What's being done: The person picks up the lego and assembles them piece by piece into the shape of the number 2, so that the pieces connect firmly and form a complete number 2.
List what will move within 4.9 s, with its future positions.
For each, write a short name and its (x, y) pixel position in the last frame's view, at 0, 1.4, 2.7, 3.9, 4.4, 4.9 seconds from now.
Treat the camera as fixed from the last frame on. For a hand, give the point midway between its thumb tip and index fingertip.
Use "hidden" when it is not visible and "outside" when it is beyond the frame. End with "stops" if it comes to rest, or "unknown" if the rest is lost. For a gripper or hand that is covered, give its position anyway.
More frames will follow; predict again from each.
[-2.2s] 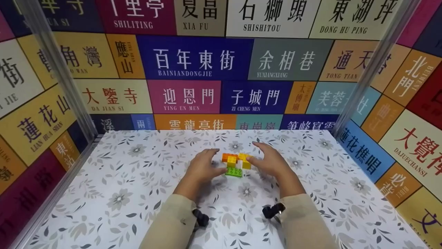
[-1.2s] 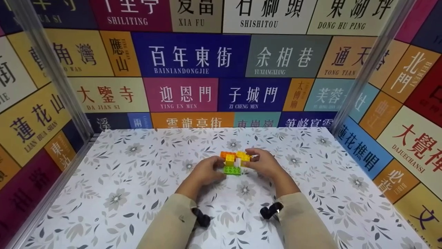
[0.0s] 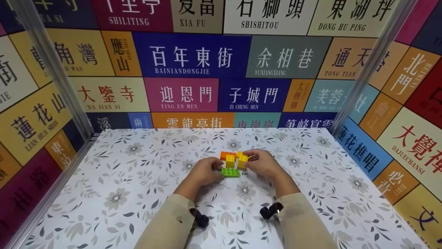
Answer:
green flat lego plate: (230, 173) (215, 178) stops
yellow square lego brick: (242, 162) (215, 164) (211, 172) stops
left hand: (228, 168) (212, 174) (212, 173) (215, 166) stops
right hand: (247, 155) (220, 159) (216, 166) stops

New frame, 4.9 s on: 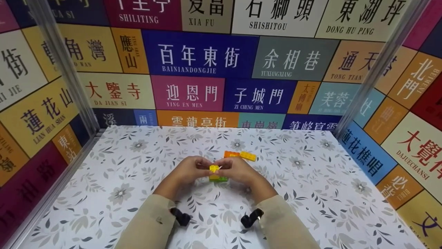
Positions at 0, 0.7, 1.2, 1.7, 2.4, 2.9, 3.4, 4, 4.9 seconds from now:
right hand: (218, 166) (219, 167) (219, 167) (223, 161) (241, 149) (244, 151) (243, 152) (241, 151) (245, 149)

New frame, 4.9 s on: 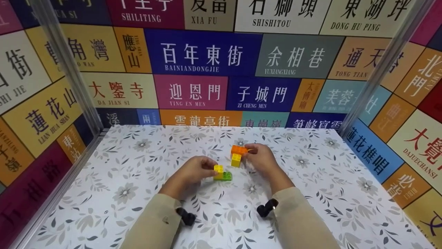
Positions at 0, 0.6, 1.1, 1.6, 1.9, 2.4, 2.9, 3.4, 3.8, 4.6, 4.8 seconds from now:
orange long lego brick: (239, 150) (239, 147) (234, 151) (225, 156) (224, 157) (223, 161) (223, 165) stops
right hand: (249, 147) (249, 145) (243, 148) (237, 152) (235, 153) (234, 156) (234, 160) stops

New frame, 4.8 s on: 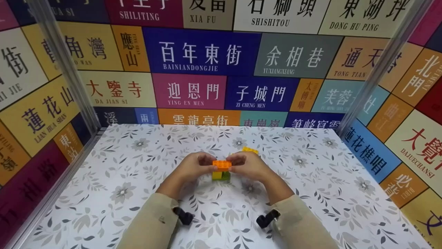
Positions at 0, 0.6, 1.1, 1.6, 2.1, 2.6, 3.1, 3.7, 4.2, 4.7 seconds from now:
yellow square lego brick: (234, 162) (234, 162) (234, 162) (234, 162) (234, 162) (234, 162) (235, 159) (235, 160) (236, 153) (233, 154)
right hand: (232, 161) (232, 161) (232, 161) (232, 161) (234, 158) (242, 151) (242, 153) (242, 153) (243, 148) (240, 148)

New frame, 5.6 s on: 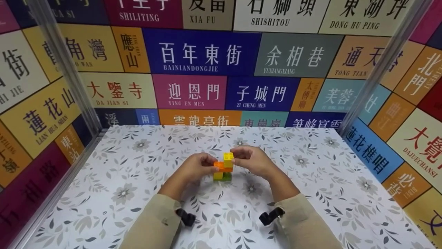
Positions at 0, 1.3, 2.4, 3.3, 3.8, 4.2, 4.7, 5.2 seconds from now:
right hand: (235, 152) (234, 153) (234, 154) (235, 151) (253, 144) (261, 144) (258, 147) (258, 148)

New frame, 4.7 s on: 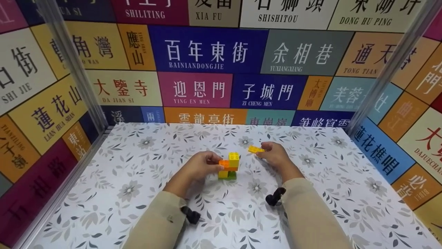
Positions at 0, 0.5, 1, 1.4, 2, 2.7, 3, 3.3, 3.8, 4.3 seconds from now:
yellow flat lego plate: (256, 150) (256, 149) (249, 143) (242, 140) (230, 147) (229, 150) stops
right hand: (263, 146) (263, 147) (257, 140) (249, 138) (238, 143) (237, 147) stops

